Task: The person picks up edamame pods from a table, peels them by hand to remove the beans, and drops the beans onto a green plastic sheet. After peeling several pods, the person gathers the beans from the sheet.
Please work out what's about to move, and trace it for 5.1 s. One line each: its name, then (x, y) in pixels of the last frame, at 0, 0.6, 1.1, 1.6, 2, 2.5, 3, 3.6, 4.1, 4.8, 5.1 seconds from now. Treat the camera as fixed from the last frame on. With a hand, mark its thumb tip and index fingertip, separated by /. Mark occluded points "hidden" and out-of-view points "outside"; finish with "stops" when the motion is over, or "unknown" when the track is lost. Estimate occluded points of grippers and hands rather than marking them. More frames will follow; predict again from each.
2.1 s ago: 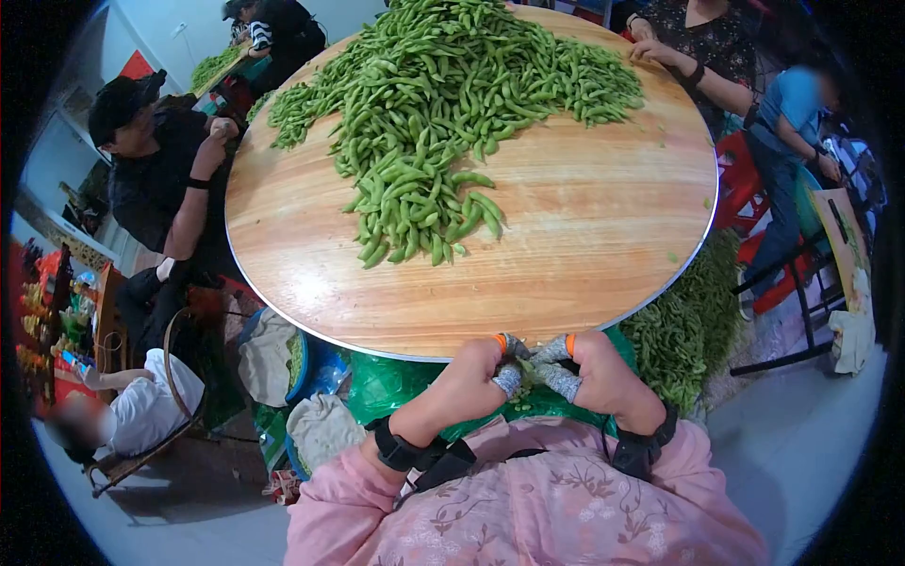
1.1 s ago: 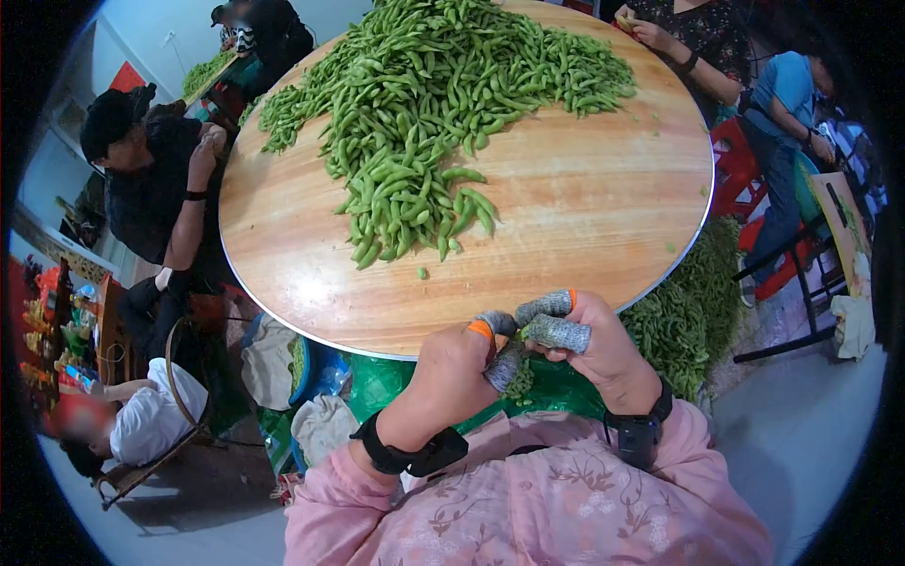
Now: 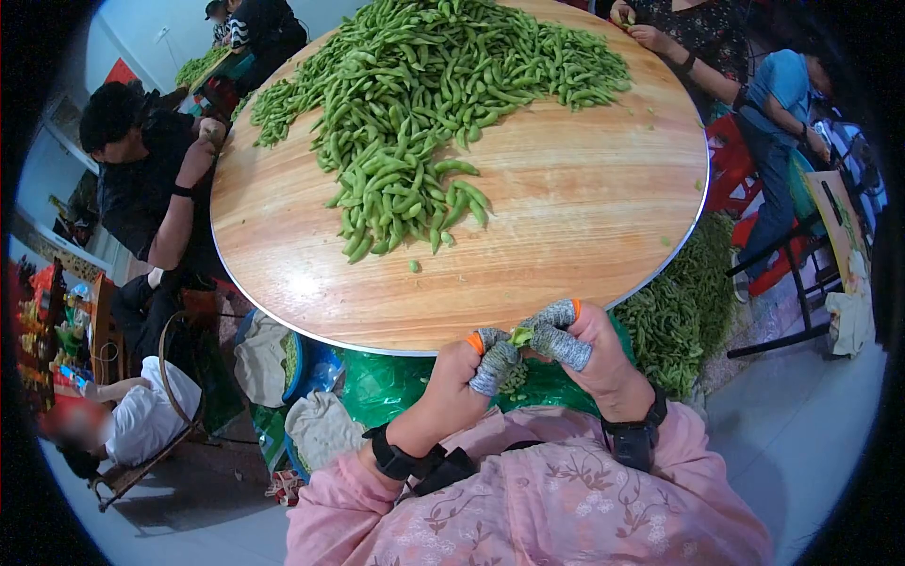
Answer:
green edamame pod: (520, 337) (514, 349) (606, 317) hidden hidden hidden hidden hidden hidden hidden hidden
short green edamame pod: (447, 239) (447, 239) (447, 239) (447, 239) (447, 239) (447, 239) (467, 262) (495, 294) (524, 342) (520, 344) (514, 342)
left hand: (517, 360)/(517, 349) (515, 357)/(511, 372) (406, 281)/(406, 266) (438, 246)/(436, 236) (475, 315)/(470, 309) (401, 281)/(386, 261) (460, 296)/(457, 288) (489, 305)/(482, 276) (518, 357)/(516, 309) (492, 362)/(509, 330) (516, 363)/(515, 348)
right hand: (533, 336)/(522, 338) (523, 357)/(516, 354) (622, 313)/(615, 307) (659, 311)/(663, 305) (654, 321)/(655, 318) (645, 324)/(646, 320) (647, 328)/(648, 325) (576, 341)/(568, 326) (539, 345)/(533, 351) (537, 337)/(529, 340) (527, 352)/(521, 344)

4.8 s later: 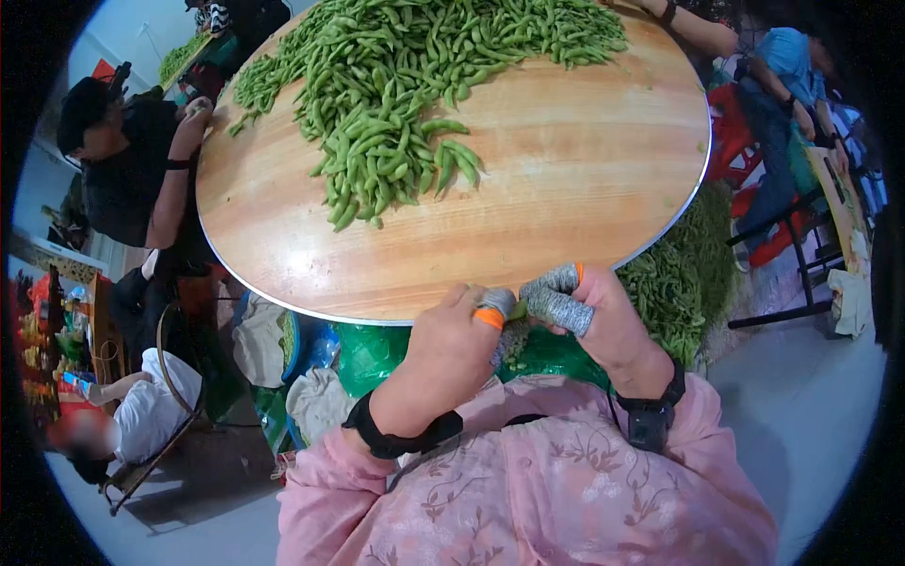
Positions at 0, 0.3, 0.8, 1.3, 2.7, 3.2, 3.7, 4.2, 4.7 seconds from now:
short green edamame pod: (518, 310) (510, 307) (503, 317) (507, 336) (503, 310) (494, 328) hidden hidden hidden
green edamame pod: (445, 168) (445, 168) (445, 168) (445, 168) (445, 168) (445, 168) (445, 168) (480, 214) (519, 271)
left hand: (488, 330)/(505, 294) (513, 330)/(512, 315) (501, 323)/(499, 317) (503, 330)/(494, 341) (506, 324)/(501, 312) (492, 321)/(501, 317) (468, 308)/(492, 271) (427, 178)/(434, 172) (507, 285)/(504, 262)
right hand: (536, 301)/(527, 305) (525, 318)/(518, 309) (518, 319)/(508, 312) (522, 336)/(507, 322) (520, 321)/(514, 313) (514, 333)/(505, 329) (678, 303)/(674, 288) (616, 291)/(614, 273) (554, 263)/(536, 252)

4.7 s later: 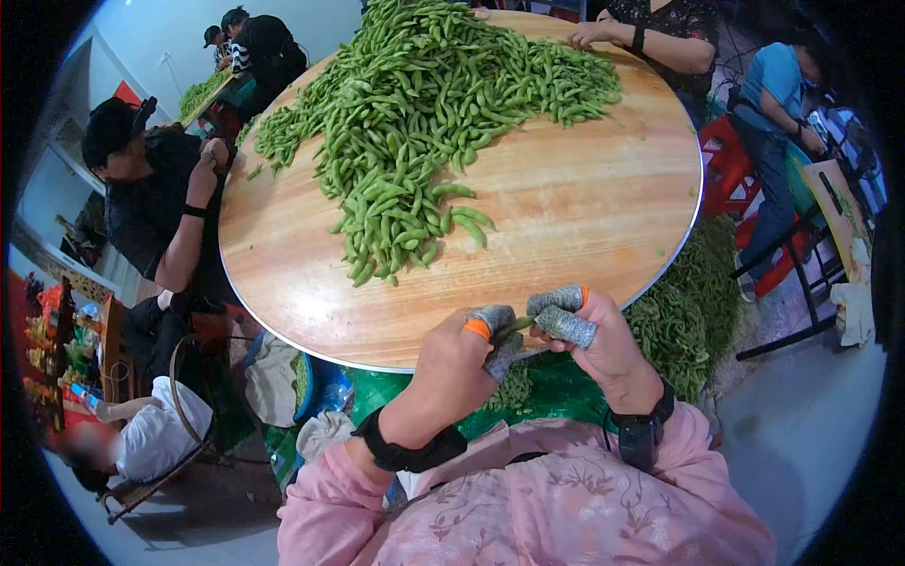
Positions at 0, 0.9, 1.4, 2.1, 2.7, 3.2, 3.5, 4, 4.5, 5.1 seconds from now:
green edamame pod: (519, 324) (525, 344) (515, 351) (516, 373) hidden hidden hidden hidden hidden hidden
green edamame pod: (472, 229) (472, 229) (472, 229) (472, 229) (472, 229) (495, 256) (522, 327) (522, 336) (520, 343) (513, 348)
left hand: (506, 338)/(503, 318) (494, 379)/(498, 357) (487, 357)/(501, 361) (508, 374)/(507, 383) (471, 275)/(477, 254) (491, 272)/(484, 273) (518, 336)/(519, 341) (513, 352)/(515, 353) (513, 371)/(514, 367) (503, 363)/(505, 378)
right hand: (546, 318)/(532, 308) (539, 346)/(526, 349) (528, 356)/(524, 354) (524, 377)/(519, 371) (648, 340)/(643, 329) (594, 327)/(592, 315) (540, 338)/(527, 336) (528, 347)/(526, 346) (531, 357)/(521, 354) (521, 367)/(515, 363)

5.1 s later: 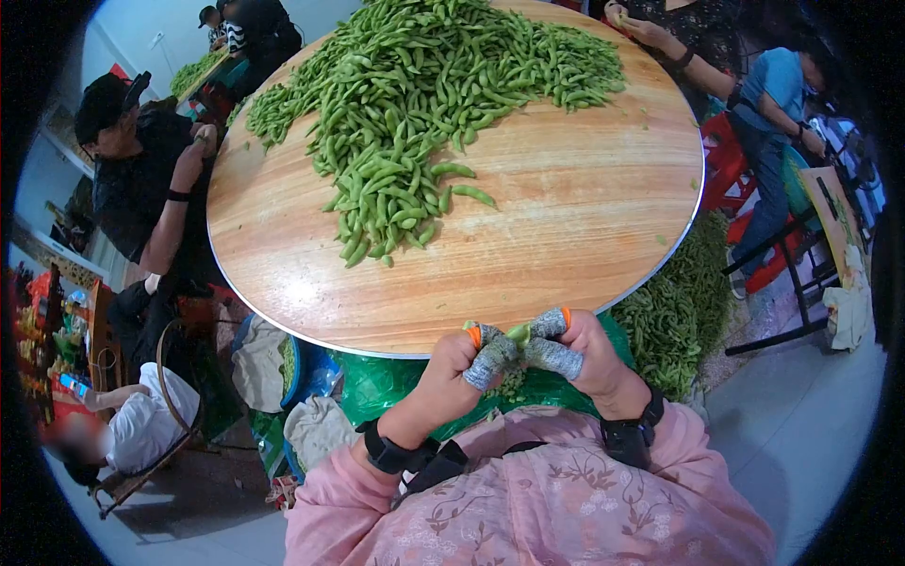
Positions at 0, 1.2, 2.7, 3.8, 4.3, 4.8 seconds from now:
green edamame pod: (474, 194) (484, 194) (537, 315) (516, 336) (514, 371) hidden
left hand: (506, 349)/(508, 365) (472, 213)/(471, 200) (520, 343)/(514, 327) (504, 354)/(502, 359) (517, 357)/(515, 355) (459, 212)/(445, 210)
right hand: (525, 353)/(519, 349) (665, 324)/(659, 314) (544, 332)/(538, 338) (531, 346)/(525, 343) (536, 362)/(530, 359) (653, 322)/(651, 310)

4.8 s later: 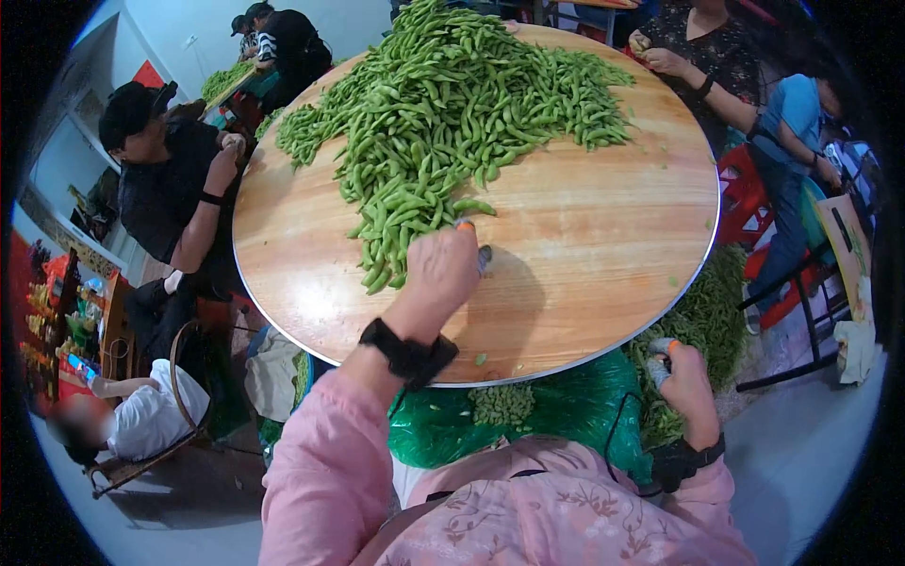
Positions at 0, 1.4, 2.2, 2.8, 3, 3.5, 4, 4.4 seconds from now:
green edamame pod: hidden (542, 348) (537, 361) (523, 384) (526, 392) hidden hidden hidden
long curved edamame pod: (477, 207) (477, 207) (477, 207) (477, 207) (477, 207) (477, 207) (494, 231) (498, 260)
left hand: (478, 250)/(464, 247) (521, 363)/(517, 361) (532, 388)/(527, 380) (525, 398)/(523, 398) (511, 408)/(518, 397) (504, 424)/(531, 396) (459, 399)/(468, 389) (500, 368)/(497, 359)
right hand: (658, 363)/(657, 351) (556, 359)/(541, 356) (543, 374)/(533, 372) (535, 395)/(530, 391) (542, 397)/(533, 389) (576, 281)/(572, 254) (497, 243)/(497, 233) (543, 363)/(539, 354)

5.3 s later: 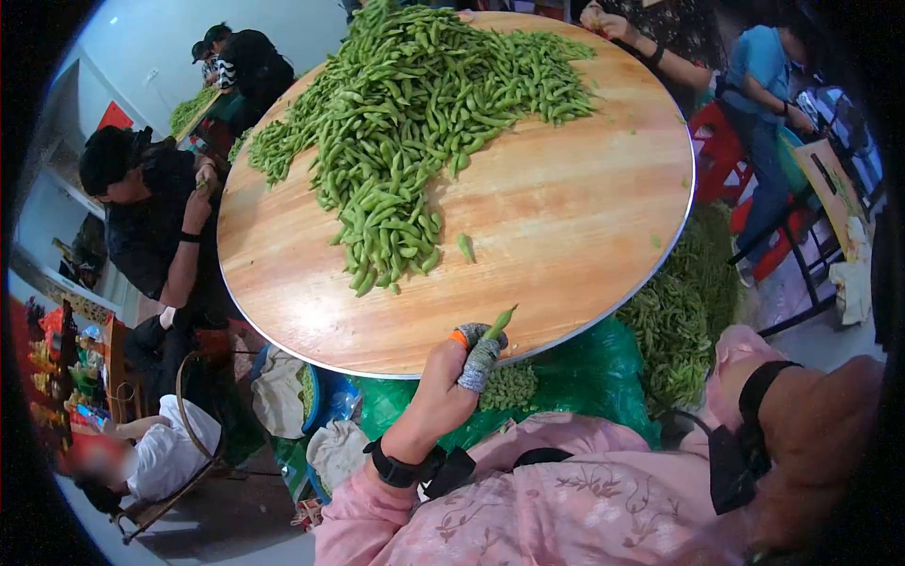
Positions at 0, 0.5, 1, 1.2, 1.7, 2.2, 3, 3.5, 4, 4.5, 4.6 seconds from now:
long curved edamame pod: (498, 324) (508, 332) (525, 334) (527, 335) (525, 339) (519, 343) (514, 343) (513, 354) (515, 372) hidden hidden
left hand: (493, 344)/(502, 344) (507, 363)/(502, 356) (509, 366)/(509, 349) (510, 367)/(508, 350) (510, 369)/(508, 357) (518, 354)/(508, 348) (508, 357)/(510, 362) (494, 368)/(492, 357) (520, 384)/(525, 377) (458, 257)/(467, 236) (452, 249)/(454, 247)
right hand: (659, 376)/(651, 318) (572, 318)/(559, 323) (546, 346)/(532, 347) (546, 348)/(532, 346) (537, 349)/(529, 354) (529, 352)/(523, 357) (525, 360)/(521, 359) (528, 356)/(524, 354) (534, 381)/(522, 374) (670, 323)/(669, 312) (654, 321)/(652, 308)

